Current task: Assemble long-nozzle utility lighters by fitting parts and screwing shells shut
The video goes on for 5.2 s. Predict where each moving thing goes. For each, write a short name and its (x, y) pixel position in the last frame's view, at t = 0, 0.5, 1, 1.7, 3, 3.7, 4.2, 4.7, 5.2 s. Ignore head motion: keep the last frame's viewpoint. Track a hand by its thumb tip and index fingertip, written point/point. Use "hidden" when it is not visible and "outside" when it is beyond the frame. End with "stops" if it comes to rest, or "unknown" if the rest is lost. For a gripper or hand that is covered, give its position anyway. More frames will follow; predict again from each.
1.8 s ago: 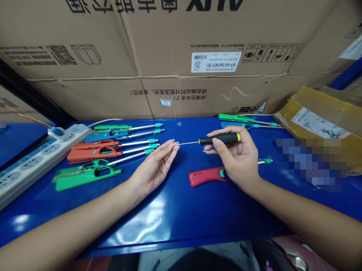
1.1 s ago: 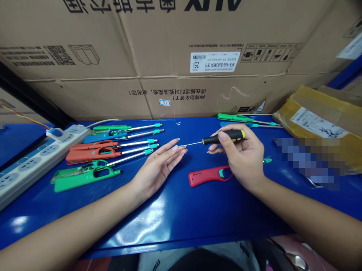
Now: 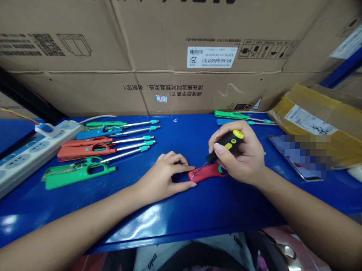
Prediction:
black and yellow screwdriver: (222, 148) (217, 146) (213, 149) (214, 152) (208, 153) (208, 150) (213, 153) (208, 158) (209, 160)
right hand: (213, 148)/(218, 138) (206, 153)/(209, 121) (202, 166)/(201, 132) (205, 162)/(202, 140) (209, 162)/(194, 133) (209, 153)/(197, 126) (207, 165)/(201, 140) (215, 160)/(194, 142) (210, 169)/(195, 145)

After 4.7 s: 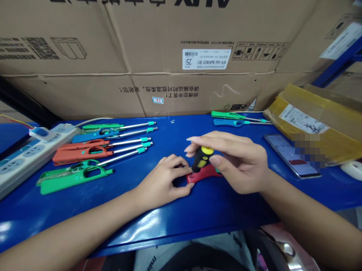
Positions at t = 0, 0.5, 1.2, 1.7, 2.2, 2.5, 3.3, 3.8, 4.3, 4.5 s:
black and yellow screwdriver: (202, 158) (203, 160) (198, 155) (196, 158) (197, 161) (224, 124) (200, 135) stops
red long-nozzle lighter: (206, 172) (203, 175) (204, 172) (205, 175) (203, 180) (196, 173) (183, 149) (180, 156) stops
teal nozzle collar: hidden hidden (258, 153) (264, 159) (276, 179) hidden hidden (209, 152) (206, 154) (206, 153)
left hand: (192, 185)/(197, 177) (192, 184)/(196, 177) (192, 184)/(195, 178) (192, 184)/(195, 178) (195, 184)/(192, 179) (184, 183)/(182, 173) (177, 153)/(177, 154) (180, 155)/(176, 164) stops
right hand: (209, 160)/(187, 143) (204, 169)/(189, 146) (201, 168)/(184, 142) (202, 160)/(187, 150) (191, 171)/(187, 152) (236, 119)/(232, 103) (223, 133)/(219, 135) (210, 155)/(211, 162) (208, 157)/(203, 158) (207, 157)/(201, 159)

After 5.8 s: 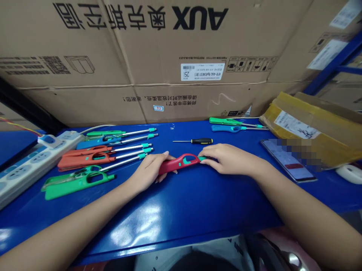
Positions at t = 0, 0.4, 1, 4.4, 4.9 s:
red long-nozzle lighter: (180, 163) (186, 157) (188, 160) (230, 132) (230, 132)
green lighter cover shell half: (79, 185) (79, 185) (79, 185) (108, 196) (175, 180)
green lighter base shell half: (74, 175) (74, 175) (74, 175) (185, 164) (188, 162)
lighter fuel tank and nozzle assembly: (62, 179) (62, 179) (62, 179) (178, 166) (180, 163)
teal nozzle collar: (202, 160) (210, 154) hidden hidden hidden
left hand: (171, 152)/(178, 170) (177, 161)/(176, 148) (181, 164)/(180, 154) (143, 183)/(147, 184) (171, 182)/(174, 163)
right hand: (201, 162)/(198, 163) (210, 156)/(210, 155) (199, 167)/(196, 164) (224, 166)/(222, 166) (211, 169)/(217, 167)

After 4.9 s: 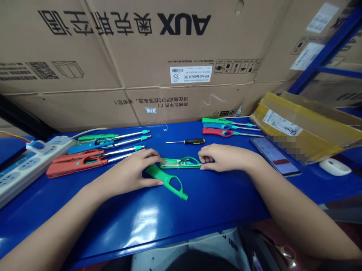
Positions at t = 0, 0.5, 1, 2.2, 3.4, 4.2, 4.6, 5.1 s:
green lighter cover shell half: (165, 180) (171, 176) (168, 182) (163, 154) (163, 153) (165, 155) (168, 156) (169, 154)
green lighter base shell half: (180, 163) (189, 162) (180, 154) (184, 141) (177, 172) stops
lighter fuel tank and nozzle assembly: (171, 163) (182, 165) hidden (188, 148) (178, 145) (191, 141) (190, 145) (188, 149)
left hand: (163, 182)/(167, 164) (168, 181)/(174, 173) (167, 176)/(173, 168) (160, 161)/(165, 156) (164, 166)/(167, 160) (160, 158)/(161, 154) (164, 160)/(166, 156) (171, 178)/(174, 168)
right hand: (203, 169)/(209, 166) (204, 170)/(208, 161) (196, 156)/(198, 160) (197, 143)/(195, 142) (204, 154)/(205, 155) (199, 144)/(200, 144) (197, 148)/(196, 143) (201, 153)/(194, 146)

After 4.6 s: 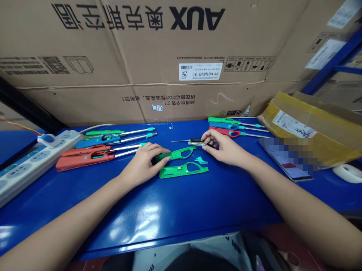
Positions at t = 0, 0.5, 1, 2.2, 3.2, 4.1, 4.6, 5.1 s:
green lighter base shell half: (182, 170) (182, 170) (182, 171) (186, 170) (190, 174) (187, 177) (192, 175) (193, 175)
lighter fuel tank and nozzle assembly: (196, 144) (194, 148) (194, 149) (199, 142) (190, 153) (181, 180) (184, 177) (184, 177)
left hand: (170, 158)/(171, 154) (176, 176)/(180, 166) (175, 178)/(178, 170) (178, 180)/(180, 166) (180, 188)/(183, 175) (182, 187)/(185, 176) (179, 182)/(187, 174) (177, 184)/(187, 180)
right hand: (203, 147)/(202, 142) (207, 152)/(200, 145) (210, 147)/(209, 147) (204, 147)/(205, 146) (197, 158)/(197, 156) (188, 183)/(188, 179) (205, 154)/(203, 154) (214, 168)/(214, 167)

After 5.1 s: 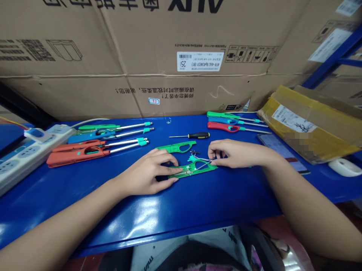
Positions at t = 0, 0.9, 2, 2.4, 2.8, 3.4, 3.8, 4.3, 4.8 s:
green lighter base shell half: (191, 170) (186, 168) (183, 169) (186, 169) (186, 170) (185, 171) (182, 173) (180, 173) (180, 175)
lighter fuel tank and nozzle assembly: (183, 172) (179, 170) (179, 170) (181, 172) (183, 171) (179, 173) (176, 175) (172, 175) (173, 177)
left hand: (176, 179)/(186, 175) (172, 175)/(181, 171) (181, 172)/(187, 165) (183, 171)/(188, 168) (184, 168)/(187, 168) (184, 173)/(187, 170) (181, 178)/(183, 173) (176, 178)/(179, 168) (163, 173)/(170, 176)
right hand: (213, 163)/(212, 162) (196, 162)/(197, 161) (201, 169)/(202, 169) (198, 168)/(199, 167) (197, 167)/(199, 167) (197, 166)/(199, 166) (195, 170)/(197, 170) stops

